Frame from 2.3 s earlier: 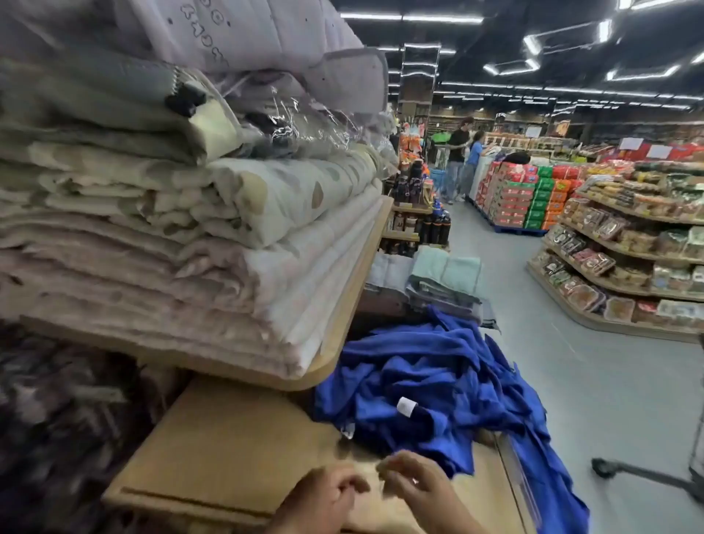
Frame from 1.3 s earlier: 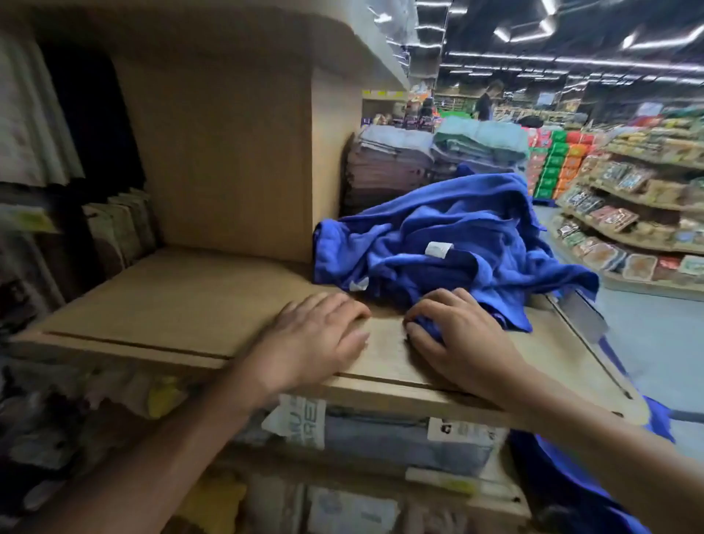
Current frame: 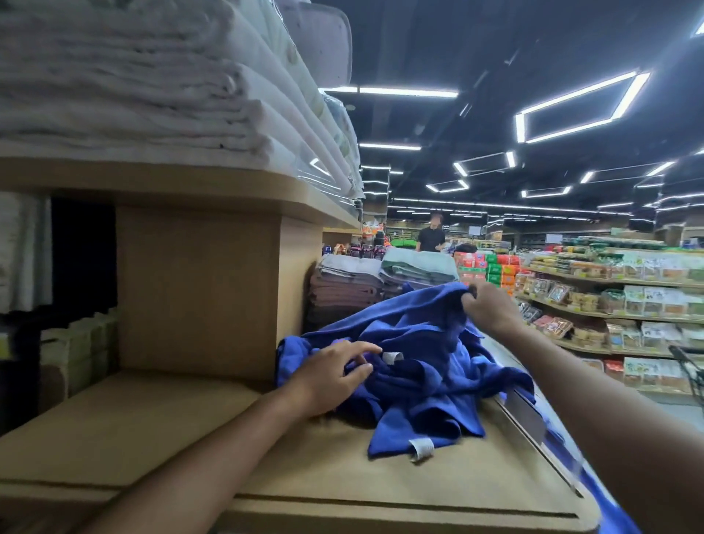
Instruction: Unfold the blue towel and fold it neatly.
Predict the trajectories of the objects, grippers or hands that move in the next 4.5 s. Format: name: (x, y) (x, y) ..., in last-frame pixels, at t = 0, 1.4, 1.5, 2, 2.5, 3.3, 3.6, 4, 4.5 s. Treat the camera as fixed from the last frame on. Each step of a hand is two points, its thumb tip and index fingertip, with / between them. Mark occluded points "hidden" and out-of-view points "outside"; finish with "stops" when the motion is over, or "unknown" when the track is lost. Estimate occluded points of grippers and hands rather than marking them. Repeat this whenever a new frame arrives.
blue towel: (453, 330) (385, 441) (383, 436) (393, 382) (411, 413) (404, 400) (403, 446) (393, 438) (409, 499)
left hand: (372, 365)/(381, 348) (317, 332)/(310, 320) (319, 331)/(305, 306) (306, 296)/(304, 310) (345, 337)/(344, 336) (275, 419)/(291, 405) (296, 404)/(297, 391) (325, 373)/(308, 373) (307, 409)/(331, 413)
right hand: (468, 297)/(467, 302) (358, 327)/(352, 336) (370, 316)/(365, 315) (492, 292)/(481, 290) (443, 327)/(466, 288) (310, 474)/(319, 445) (351, 377)/(351, 395) (373, 337)/(359, 348) (324, 446)/(347, 421)

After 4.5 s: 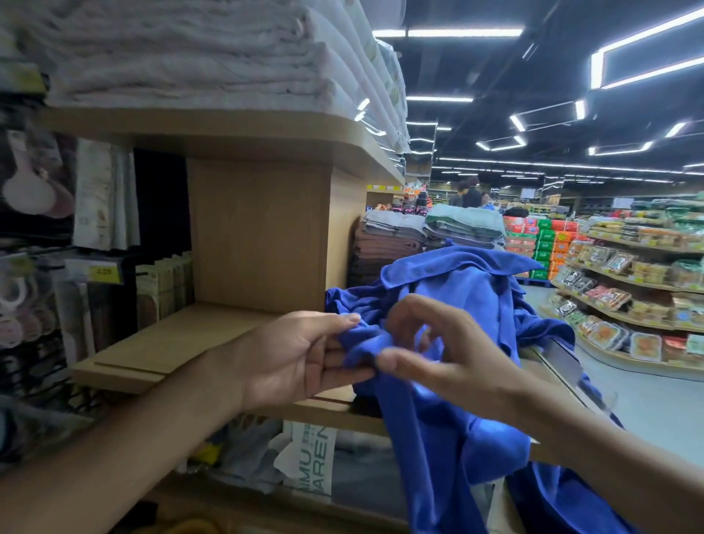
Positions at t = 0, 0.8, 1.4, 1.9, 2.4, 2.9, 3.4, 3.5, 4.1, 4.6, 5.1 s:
blue towel: (445, 402) (439, 360) (420, 339) (431, 344) (432, 341) (429, 325) (424, 333) (420, 329) (423, 313) (424, 311) (428, 305)
left hand: (360, 326)/(379, 333) (393, 275)/(394, 273) (394, 245)/(398, 253) (394, 247)/(400, 255) (380, 238)/(384, 248) (371, 228)/(377, 230) (356, 220)/(361, 228) (348, 218)/(354, 225) (342, 217)/(350, 224) (341, 221)/(348, 227) (340, 209)/(348, 214)
right hand: (376, 350)/(395, 337) (429, 324)/(417, 331) (399, 259)/(401, 261) (407, 261)/(410, 268) (426, 273)/(443, 282) (450, 266)/(457, 266) (451, 307)/(478, 308) (459, 311)/(486, 313) (499, 284)/(526, 288) (516, 289)/(540, 295) (541, 266)/(544, 268)

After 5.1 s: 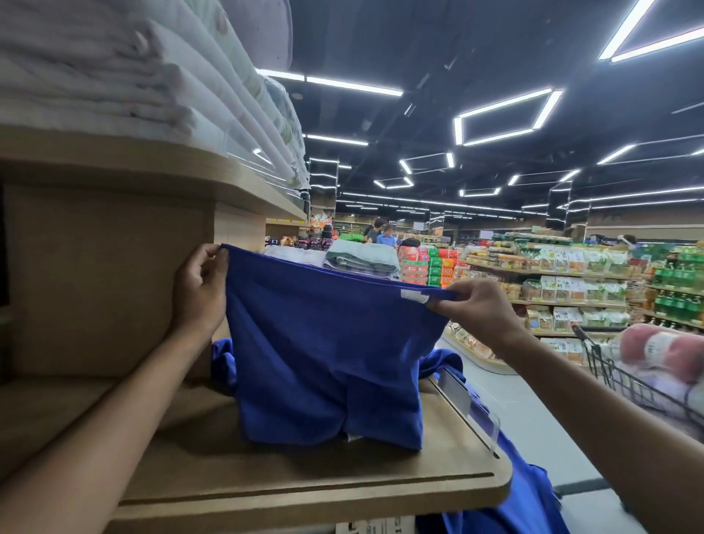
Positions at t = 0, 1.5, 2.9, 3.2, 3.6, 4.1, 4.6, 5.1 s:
blue towel: (328, 350) (267, 527) (267, 463) (265, 466) (276, 465) (282, 467) stops
left hand: (223, 251)/(233, 256) (96, 321)/(104, 343) outside outside outside outside outside outside
right hand: (428, 302)/(431, 304) (407, 334)/(399, 342) (425, 490)/(427, 490) outside/(428, 530) outside outside outside outside

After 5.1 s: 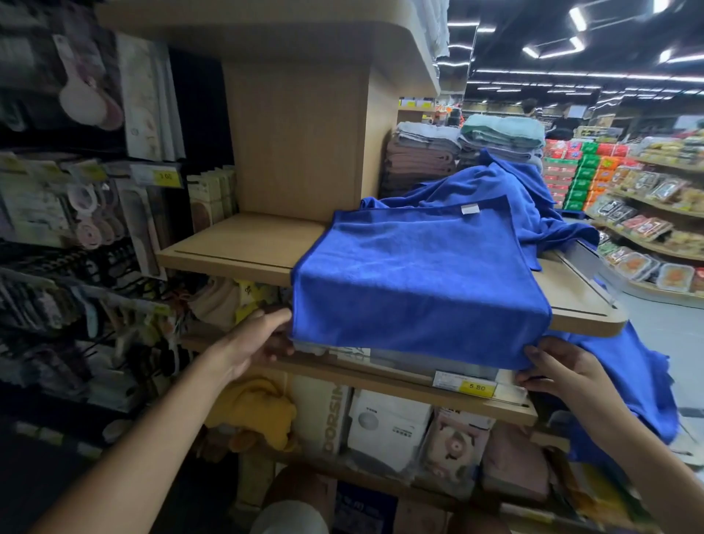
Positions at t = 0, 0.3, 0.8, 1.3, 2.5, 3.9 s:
blue towel: (421, 281) (423, 282) (420, 284) (416, 272) (414, 240) (424, 273)
left hand: (296, 313)/(301, 325) (309, 293)/(323, 305) (282, 320)/(290, 325) (272, 269)/(274, 264) (338, 127)/(336, 136) (370, 253)/(366, 236)
right hand: (527, 351)/(521, 351) (526, 351)/(520, 351) (525, 355)/(528, 346) (542, 323)/(560, 334) (508, 142)/(507, 150) (389, 260)/(403, 252)

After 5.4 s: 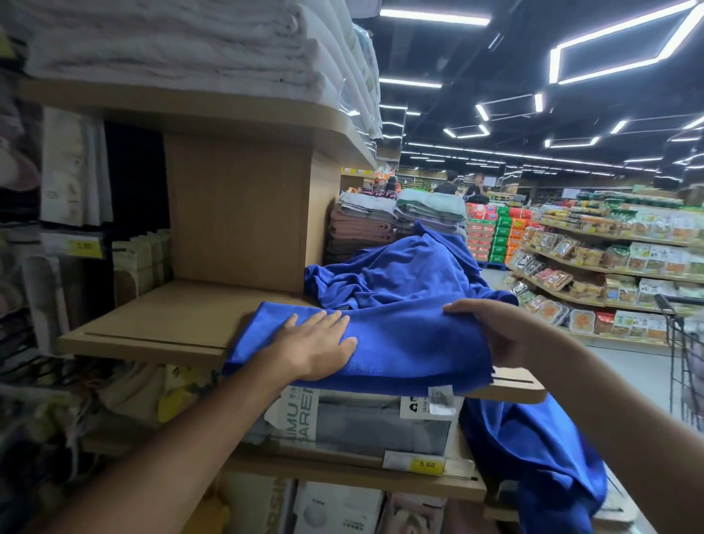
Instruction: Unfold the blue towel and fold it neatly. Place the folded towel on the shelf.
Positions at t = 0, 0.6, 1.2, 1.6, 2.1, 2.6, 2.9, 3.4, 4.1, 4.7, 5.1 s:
blue towel: (368, 347) (319, 339) (307, 350) (302, 353) (292, 340) (194, 307) (175, 308) stops
blue towel: (416, 270) (416, 270) (416, 270) (416, 270) (416, 270) (416, 270) (416, 270) (419, 267) (418, 266) (405, 282) (390, 289)
left hand: (351, 336)/(346, 313) (257, 287)/(260, 294) (289, 291)/(297, 293) (286, 321)/(287, 302) (336, 320)/(318, 303) (232, 296)/(223, 281) (322, 269)/(333, 275) (375, 288)/(380, 275) (373, 278)/(374, 280) (370, 260)/(374, 263) (333, 259)/(345, 242)
right hand: (438, 315)/(440, 322) (300, 256)/(305, 257) (306, 310)/(306, 300) (297, 324)/(301, 305) (361, 309)/(366, 293) (358, 309)/(363, 291) (394, 268)/(393, 275) (445, 250)/(448, 255) (446, 243)/(460, 242) (417, 243)/(418, 233) (426, 280)/(392, 261)

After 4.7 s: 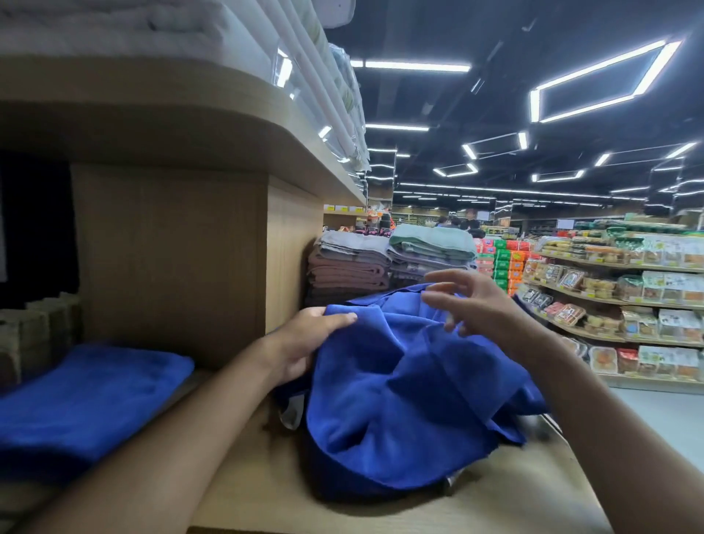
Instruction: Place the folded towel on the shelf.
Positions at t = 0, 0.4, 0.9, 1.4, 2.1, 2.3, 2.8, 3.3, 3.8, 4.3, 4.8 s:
blue towel: (407, 391) (386, 390) (388, 370) (395, 382) (391, 388) (392, 385) (392, 389) (385, 390) (388, 389) (444, 334) (460, 416)
left hand: (355, 322)/(362, 325) (303, 322)/(321, 297) (331, 319)/(328, 325) (325, 327)/(332, 327) (355, 286)/(362, 318) (371, 335)/(368, 301) (346, 351)/(342, 346) (358, 293)/(370, 300) (378, 286)/(388, 298) (391, 150)/(403, 166) outside
right hand: (421, 297)/(420, 281) (438, 353)/(386, 326) (406, 301)/(417, 322) (387, 363)/(406, 368) (374, 353)/(407, 354) (377, 340)/(401, 349) (386, 346)/(392, 348) (378, 307)/(378, 304) (376, 303)/(400, 315) (404, 208)/(410, 206) (515, 94)/(478, 101)

